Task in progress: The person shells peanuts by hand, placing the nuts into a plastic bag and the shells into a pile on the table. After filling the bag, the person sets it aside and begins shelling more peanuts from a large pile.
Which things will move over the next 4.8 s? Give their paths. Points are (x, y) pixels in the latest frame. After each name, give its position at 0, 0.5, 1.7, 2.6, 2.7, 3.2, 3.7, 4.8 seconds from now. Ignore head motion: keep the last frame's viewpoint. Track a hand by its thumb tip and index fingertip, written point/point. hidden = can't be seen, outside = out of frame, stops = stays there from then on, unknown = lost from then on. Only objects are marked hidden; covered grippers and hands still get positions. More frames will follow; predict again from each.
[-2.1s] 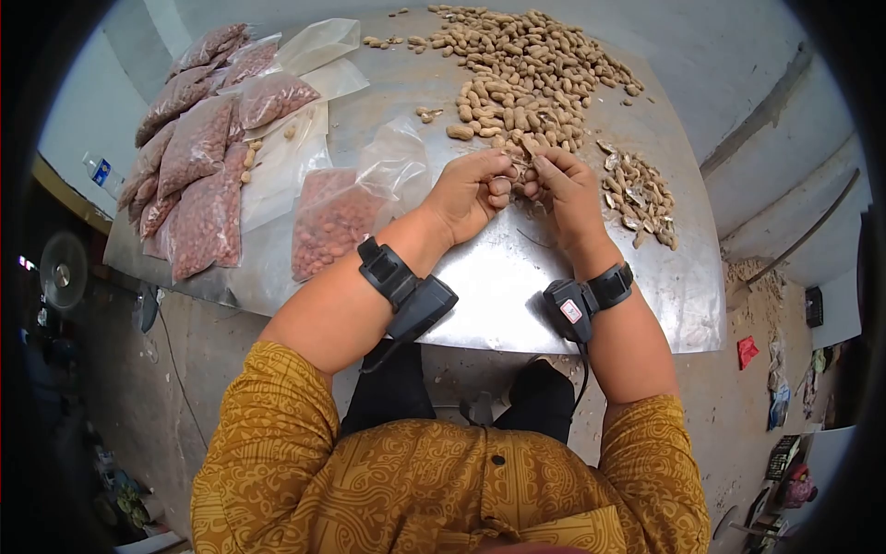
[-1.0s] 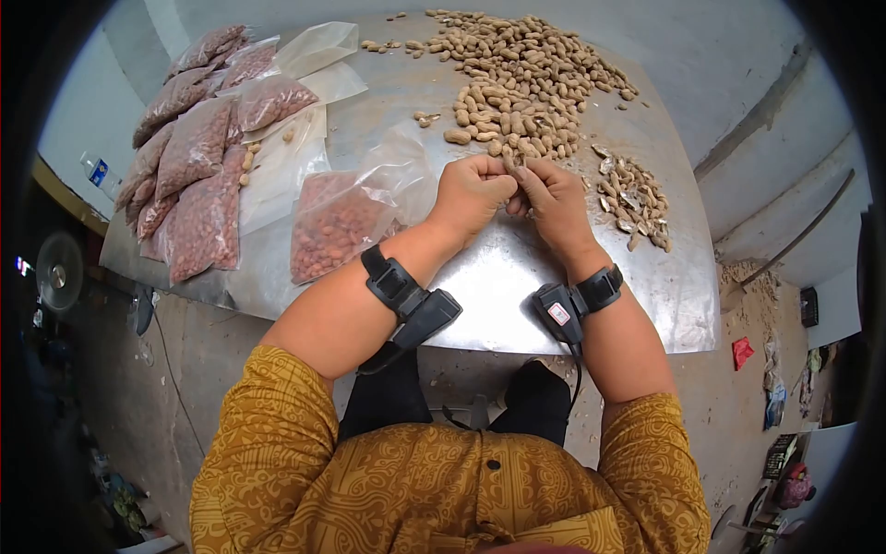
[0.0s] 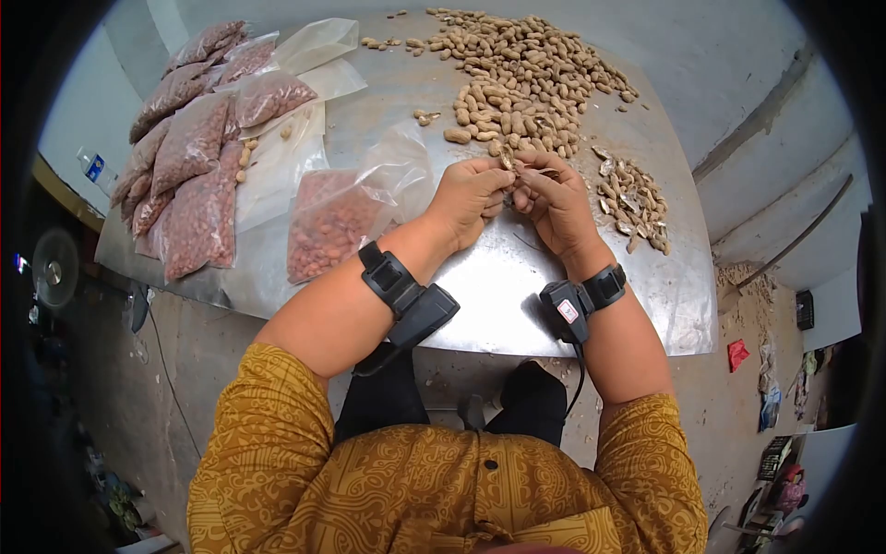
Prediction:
left hand: (510, 175)/(514, 176) (516, 172)/(519, 181) (498, 163)/(507, 175) (487, 150)/(507, 159) (478, 142)/(504, 153) (490, 149)/(507, 153) (519, 175)/(522, 164) (518, 168)/(521, 163)
right hand: (526, 171)/(521, 159) (522, 172)/(518, 165) (515, 180)/(511, 170) (599, 160)/(605, 158) (556, 179)/(561, 172) (534, 178)/(532, 170) (525, 177)/(520, 171) (522, 173)/(513, 181)

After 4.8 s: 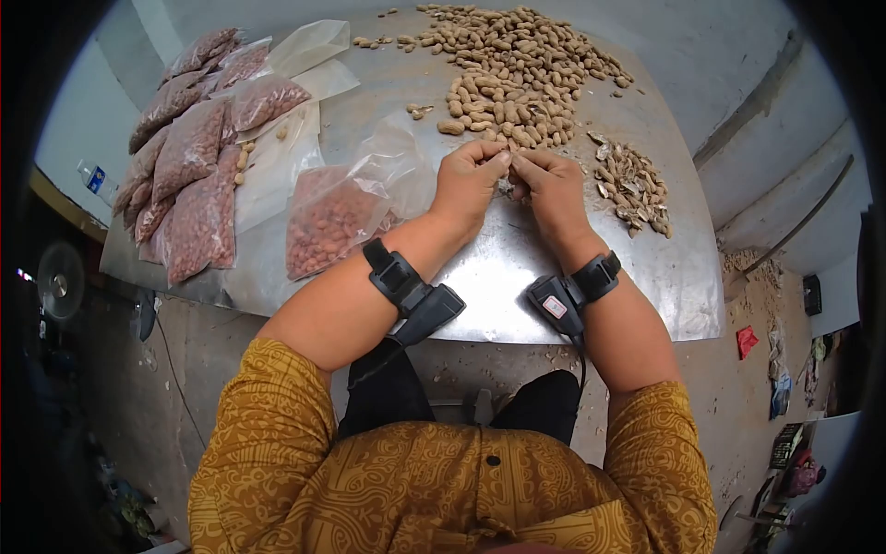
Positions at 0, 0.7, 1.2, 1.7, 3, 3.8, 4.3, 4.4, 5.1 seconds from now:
left hand: (510, 153)/(513, 149) (498, 147)/(505, 137) (485, 145)/(503, 148) (482, 143)/(499, 143) (511, 156)/(516, 150) (505, 153)/(509, 150) (516, 159)/(519, 154) (516, 157)/(518, 156) (505, 148)/(510, 148)
right hand: (514, 158)/(506, 168) (529, 149)/(520, 146) (510, 161)/(506, 154) (570, 138)/(572, 131) (530, 152)/(520, 146) (535, 151)/(530, 138) (520, 166)/(517, 154) (521, 166)/(518, 154) (527, 153)/(523, 145)

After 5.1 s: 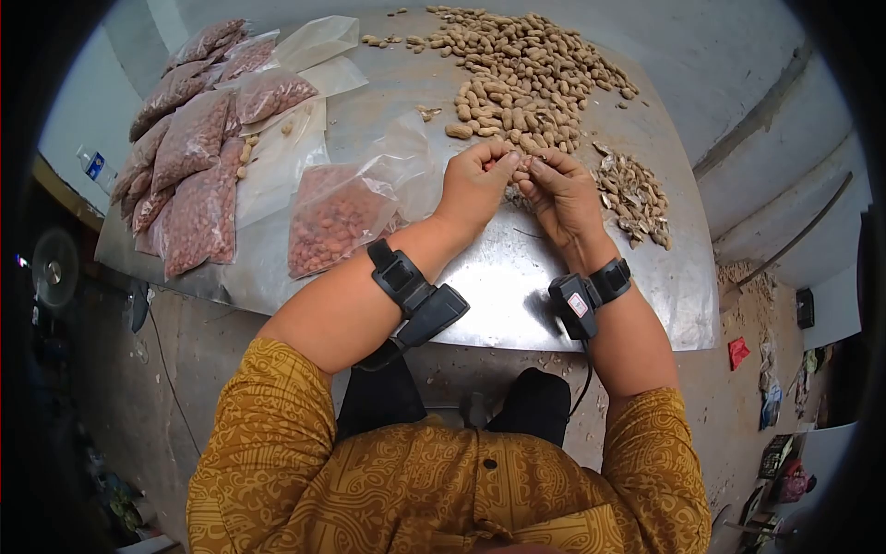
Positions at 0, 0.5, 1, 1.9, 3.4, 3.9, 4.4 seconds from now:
left hand: (516, 155)/(520, 156) (501, 158)/(509, 163) (500, 154)/(508, 160) (521, 163)/(525, 153) (523, 157)/(523, 174) stops
right hand: (537, 161)/(533, 153) (523, 176)/(519, 160) (543, 165)/(541, 149) (542, 165)/(534, 153) (525, 169)/(521, 164) (538, 161)/(531, 152) (532, 162)/(524, 156)

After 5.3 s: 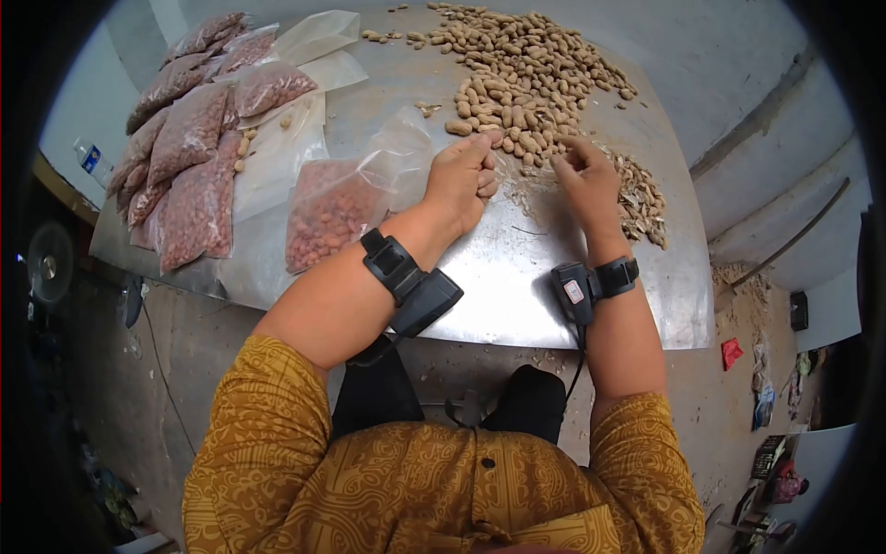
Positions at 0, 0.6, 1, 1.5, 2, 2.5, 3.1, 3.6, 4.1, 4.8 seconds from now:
peanut pod: hidden hidden (521, 181) (536, 160) (531, 170) (535, 171) (530, 175) hidden hidden hidden
handful of red peanut kernels: hidden hidden hidden hidden hidden hidden (496, 185) (484, 176) (473, 169) (488, 168)
left hand: (485, 137)/(499, 138) (494, 144)/(505, 147) (503, 153)/(513, 150) (528, 163)/(533, 153) (536, 173)/(538, 173) (530, 166)/(538, 174) (512, 164)/(517, 171) (494, 146)/(505, 146) (472, 128)/(491, 135) (521, 154)/(527, 150)
right hand: (558, 160)/(564, 141) (532, 177)/(523, 166) (526, 183)/(526, 173) (548, 157)/(541, 150) (525, 175)/(516, 158) (526, 181)/(523, 163) (526, 181)/(524, 163) (556, 158)/(558, 151) (525, 142)/(526, 132) (542, 150)/(532, 135)

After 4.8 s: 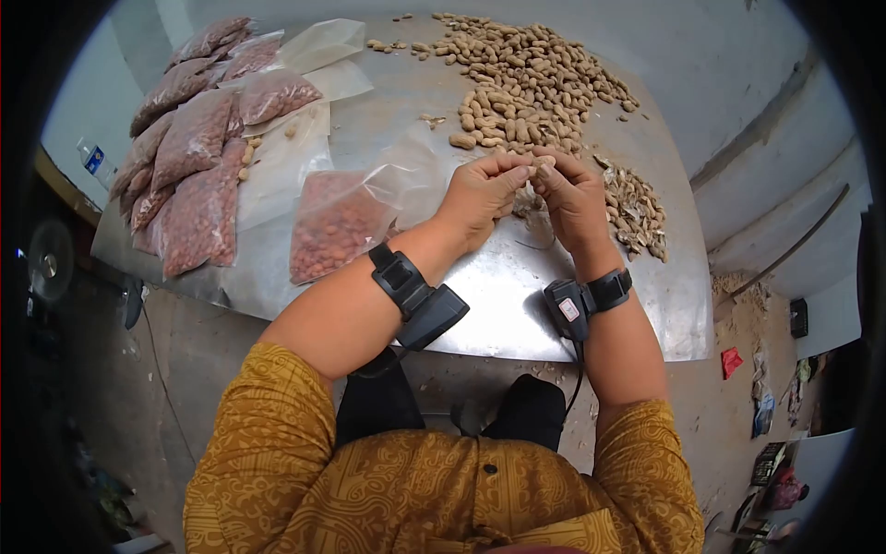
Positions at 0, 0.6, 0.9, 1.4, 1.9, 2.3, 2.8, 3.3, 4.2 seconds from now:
left hand: (525, 169)/(531, 166) (541, 182)/(536, 160) (540, 181)/(540, 166) (528, 171)/(531, 164) (532, 177)/(527, 189) (528, 165)/(528, 180) (515, 154)/(522, 169) (518, 162)/(530, 176) (526, 170)/(530, 175)
right hand: (546, 165)/(536, 151) (534, 178)/(528, 173) (532, 183)/(527, 177) (529, 182)/(526, 159) (529, 192)/(524, 165) (526, 183)/(523, 157) (526, 180)/(528, 154) (535, 180)/(534, 161) (559, 166)/(556, 157)

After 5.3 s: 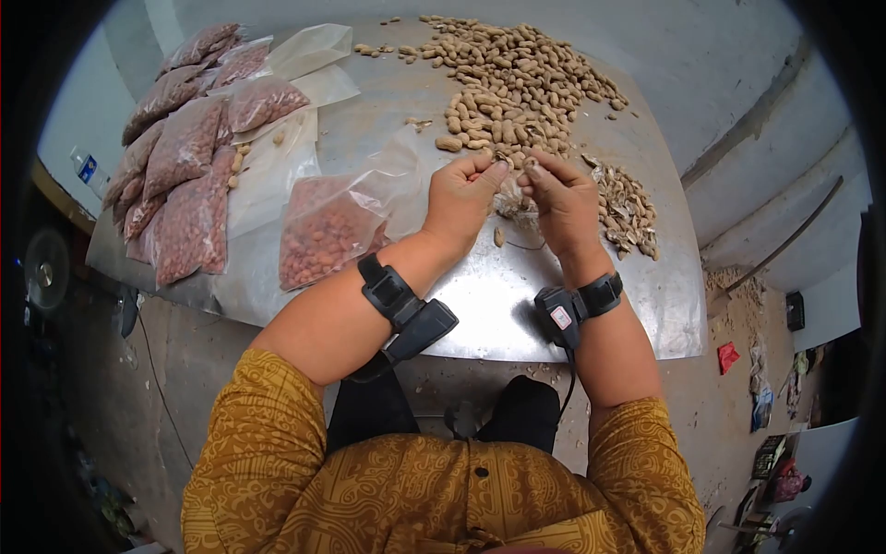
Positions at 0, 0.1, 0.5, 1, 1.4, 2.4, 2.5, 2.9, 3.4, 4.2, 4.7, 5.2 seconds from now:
peanut pod: (529, 163) (547, 159) (523, 170) (512, 180) hidden hidden hidden (508, 181) (515, 186) hidden hidden hidden
handful of red peanut kernels: hidden hidden hidden hidden hidden hidden hidden hidden (486, 199) (461, 183) hidden hidden
left hand: (505, 166)/(507, 172) (506, 172)/(510, 170) (516, 177)/(522, 168) (510, 182)/(510, 185) (506, 185)/(502, 191) (501, 187)/(498, 186) (501, 186)/(497, 187) (502, 184)/(506, 185) (493, 170)/(497, 183) (452, 142)/(476, 152) (498, 163)/(501, 158) (514, 176)/(518, 172)
right hand: (534, 171)/(529, 154) (551, 164)/(548, 148) (526, 177)/(524, 163) (517, 180)/(508, 170) (511, 179)/(513, 178) (513, 178)/(507, 176) (514, 176)/(505, 176) (518, 171)/(512, 169) (504, 194)/(502, 175) (513, 165)/(514, 153) (517, 165)/(515, 155) (525, 183)/(521, 168)

